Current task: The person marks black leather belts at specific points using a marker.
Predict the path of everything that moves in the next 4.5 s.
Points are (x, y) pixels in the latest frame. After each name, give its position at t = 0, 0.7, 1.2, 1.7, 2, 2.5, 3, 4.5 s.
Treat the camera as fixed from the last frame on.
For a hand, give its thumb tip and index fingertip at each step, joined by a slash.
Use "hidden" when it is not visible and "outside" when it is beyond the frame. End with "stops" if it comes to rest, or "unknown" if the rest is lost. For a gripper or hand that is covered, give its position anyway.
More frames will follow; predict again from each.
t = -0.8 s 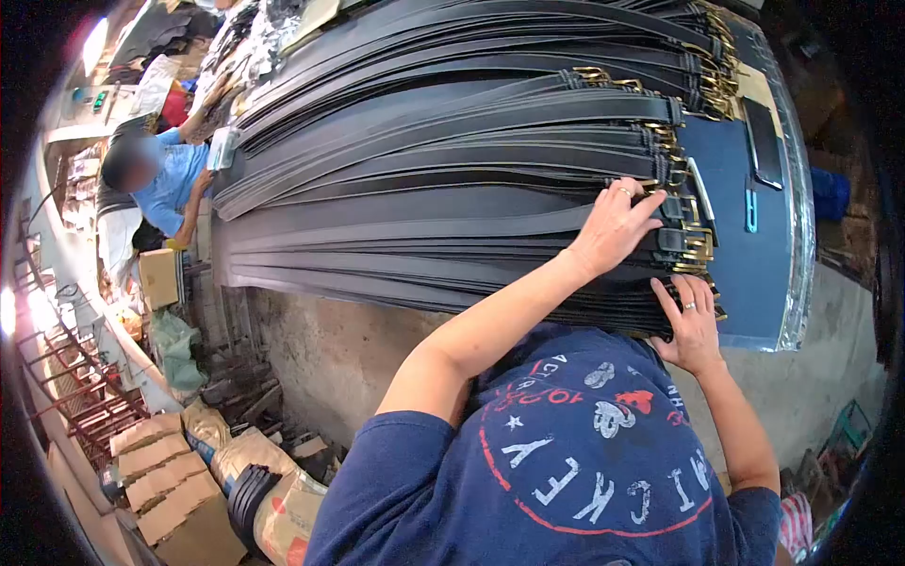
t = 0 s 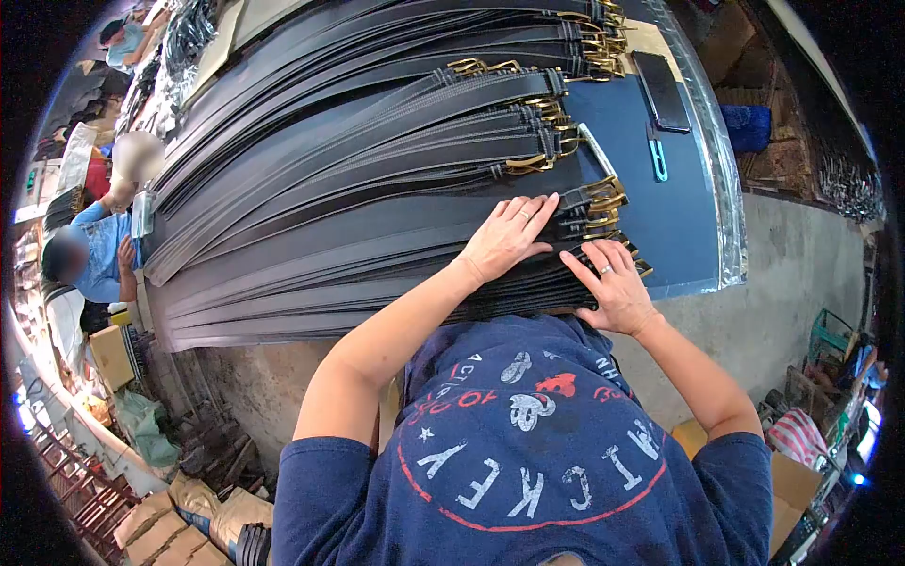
bunch of black leather belts with gold buckles: (403, 276) (396, 280) (389, 289) (345, 300) (342, 299) (353, 299) (333, 301) (290, 308)
left hand: (548, 250)/(554, 195) (548, 215)/(547, 184) (558, 258)/(552, 212) (538, 282)/(528, 232) (500, 299)/(481, 244) (536, 322)/(562, 303) (497, 281)/(488, 233) (245, 328)/(226, 300)
right hand: (582, 310)/(565, 254) (582, 305)/(566, 252) (584, 299)/(566, 234) (555, 277)/(528, 215) (553, 280)/(528, 214) (559, 276)/(530, 214) (558, 276)/(529, 215) (568, 266)/(548, 219)

